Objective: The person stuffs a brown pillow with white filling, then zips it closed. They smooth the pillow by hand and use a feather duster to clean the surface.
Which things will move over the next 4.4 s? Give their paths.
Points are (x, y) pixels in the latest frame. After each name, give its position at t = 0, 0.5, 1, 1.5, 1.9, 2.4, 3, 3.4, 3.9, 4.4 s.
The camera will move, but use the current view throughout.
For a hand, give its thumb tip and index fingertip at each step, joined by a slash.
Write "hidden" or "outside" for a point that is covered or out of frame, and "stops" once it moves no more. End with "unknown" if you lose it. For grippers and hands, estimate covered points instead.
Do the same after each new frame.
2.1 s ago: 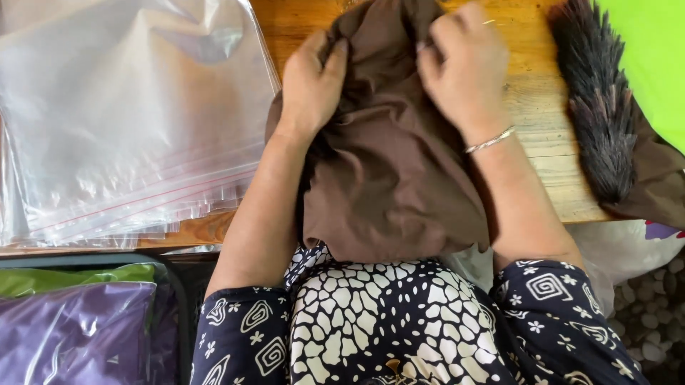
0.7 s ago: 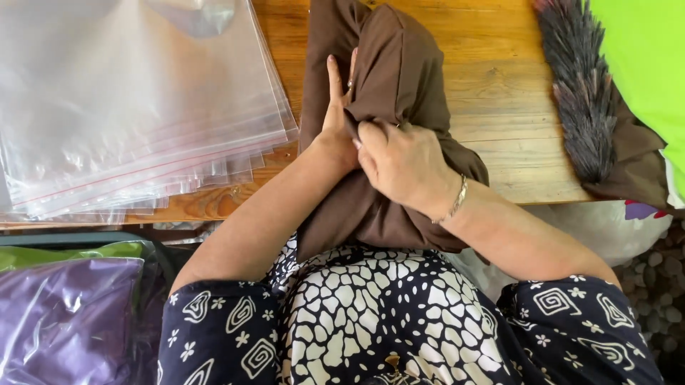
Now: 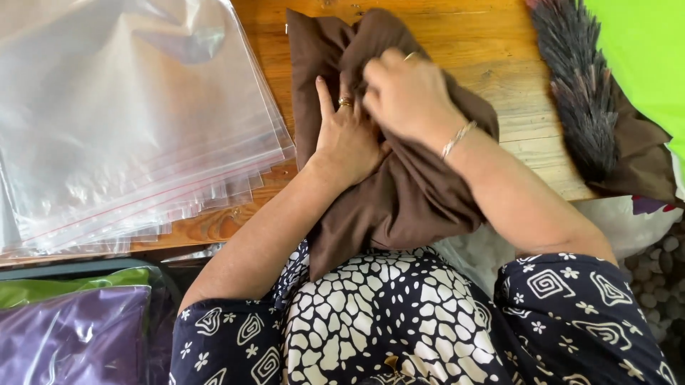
brown pillow: (387, 144) (391, 148) (403, 134) (404, 139) (379, 145) (390, 136) (415, 129) (406, 137) (410, 129) (411, 128)
left hand: (402, 140)/(389, 109) (382, 128)/(372, 108) (343, 112)/(331, 91) (373, 143)/(344, 102) (383, 111)/(368, 65) (392, 112)/(370, 62) (387, 108)/(346, 103) (379, 133)/(375, 95) (380, 120)/(383, 98) (376, 105)/(379, 68)
right hand: (382, 95)/(385, 86) (384, 81)/(389, 85) (481, 114)/(499, 85) (520, 42)/(545, 57) (375, 95)/(369, 80) (430, 48)/(423, 19) (516, 54)/(518, 16) (404, 101)/(403, 84) (412, 109)/(417, 46) (422, 90)/(420, 57)

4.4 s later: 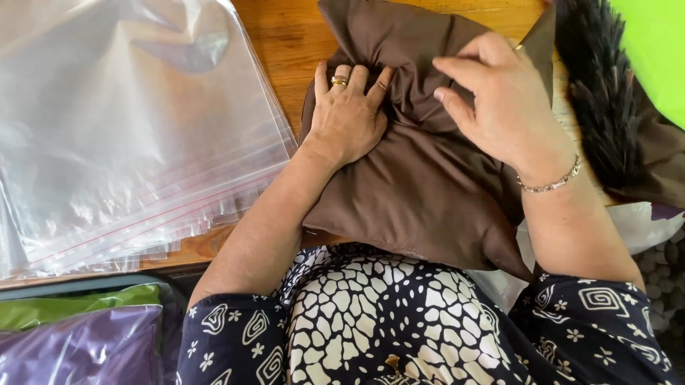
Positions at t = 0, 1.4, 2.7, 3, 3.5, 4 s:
brown pillow: (423, 134) (419, 114) (396, 128) (402, 126) (397, 135) (399, 133)
left hand: (385, 109)/(387, 69) (388, 108)/(380, 69) (362, 95)/(368, 33) (365, 87)/(359, 66) (357, 82)/(345, 81) (353, 93)/(363, 36)
right hand: (436, 96)/(434, 61) (401, 62)/(390, 7) (418, 67)/(425, 67) (426, 40)/(432, 32) (418, 47)/(425, 37) (438, 101)/(460, 90)

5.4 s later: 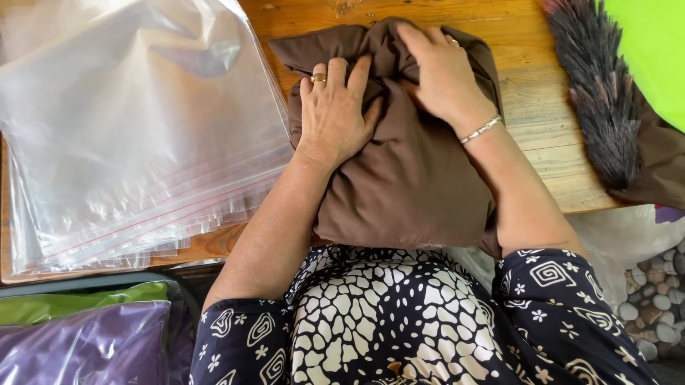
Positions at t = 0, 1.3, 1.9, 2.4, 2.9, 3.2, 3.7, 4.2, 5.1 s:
brown pillow: (401, 137) (401, 146) (400, 149) (404, 144) (459, 94) (446, 94) (411, 107) (407, 123) (404, 139)
left hand: (379, 100)/(362, 53) (373, 102)/(357, 72) (372, 87)/(359, 59) (347, 74)/(347, 69) (377, 103)/(353, 90) (416, 107)/(410, 61) (411, 137)/(401, 82) (369, 123)/(361, 100) (409, 174)/(391, 117)
right hand: (406, 76)/(402, 29) (406, 79)/(383, 56) (408, 78)/(403, 87) (461, 131)/(484, 88) (495, 47)/(528, 15) (481, 130)/(474, 85) (463, 131)/(445, 94) (506, 151)/(516, 99) (449, 159)/(469, 108)

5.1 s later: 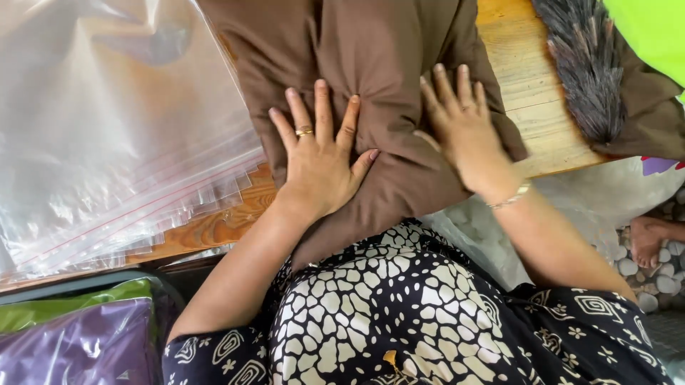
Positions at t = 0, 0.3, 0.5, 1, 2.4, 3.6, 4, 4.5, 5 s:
brown pillow: (369, 112) (379, 108) (378, 109) (397, 98) (383, 104) (381, 97) stops
dark feather duster: (585, 59) (585, 59) (585, 59) (585, 59) (370, 54) (333, 40) (462, 23) (496, 39) (476, 35)
left hand: (377, 149)/(352, 91) (331, 131)/(335, 100) (366, 150)/(351, 94) (390, 194)/(362, 113) (335, 51)/(318, 15) (334, 58)/(291, 0) (378, 69)/(345, 27) (376, 61)/(343, 21) (350, 58)/(311, 15)
right hand: (418, 129)/(434, 73) (456, 117)/(459, 92) (414, 156)/(416, 101) (467, 97)/(509, 39) (424, 139)/(418, 96) (398, 131)/(383, 92) (485, 107)/(490, 71) (507, 129)/(515, 93) (501, 128)/(505, 83)

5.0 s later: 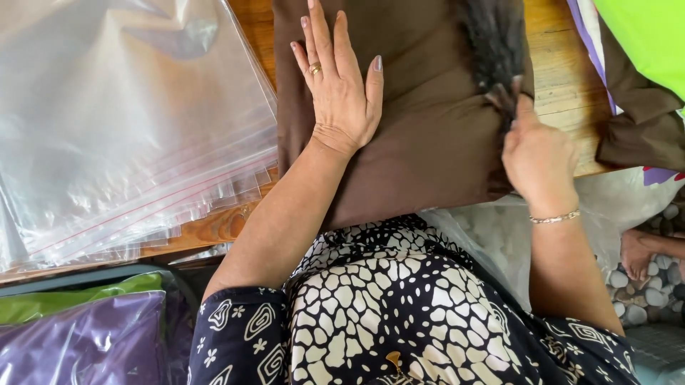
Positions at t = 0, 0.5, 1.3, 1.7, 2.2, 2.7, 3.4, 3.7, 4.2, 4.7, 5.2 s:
brown pillow: (405, 98) (411, 97) (406, 95) (405, 96) (399, 95) (398, 92) (390, 95) (398, 98) (394, 101) (397, 94) (388, 96)
dark feather duster: (496, 43) (364, 56) (555, 28) (424, 54) (501, 29) (506, 29) (516, 30) (398, 82) (397, 59) (556, 8) (544, 44)
left hand: (377, 58)/(342, 14) (366, 78)/(316, 6) (362, 58)/outside (358, 51)/outside (365, 49)/outside (372, 45)/outside (371, 47)/outside (361, 47)/outside (388, 83)/(375, 43) (403, 88)/(375, 40) (432, 88)/(396, 75)
right hand: (516, 133)/(521, 90) (438, 133)/(417, 101) (536, 103)/(547, 70) (475, 146)/(470, 112) (502, 121)/(516, 87) (504, 121)/(516, 88) (507, 127)/(524, 92) (460, 164)/(452, 126) (460, 144)/(452, 113) (547, 69)/(571, 48) (480, 101)/(492, 118)

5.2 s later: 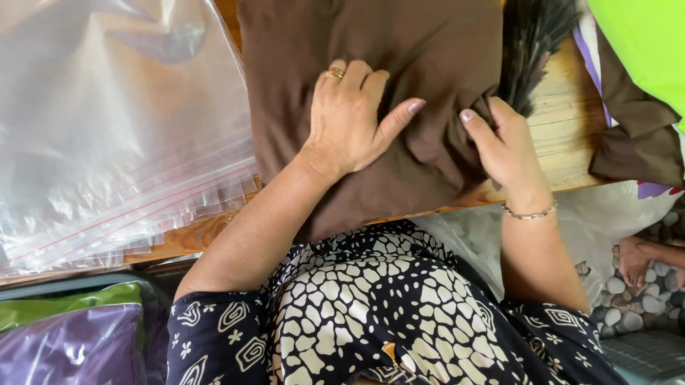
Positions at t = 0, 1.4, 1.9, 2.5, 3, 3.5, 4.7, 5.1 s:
brown pillow: (375, 107) (383, 114) (378, 101) (381, 85) (389, 105) (369, 95) (396, 132) (402, 127)
dark feather duster: (530, 45) (530, 45) (548, 31) (482, 0) (443, 17) (408, 39) outside (440, 77)
left hand: (416, 102)/(381, 87) (279, 79)/(262, 49) (403, 175)/(387, 115) (399, 180)/(395, 126) (376, 188)/(398, 195) (401, 179)/(363, 111) (434, 206)/(435, 143) (373, 130)/(353, 77)
right hand: (468, 114)/(480, 130) (485, 96)/(496, 106) (565, 85)/(577, 67) (532, 42)/(520, 23) (528, 42)/(524, 31) (492, 78)/(484, 64) (535, 36)/(525, 20) (519, 133)/(502, 106)

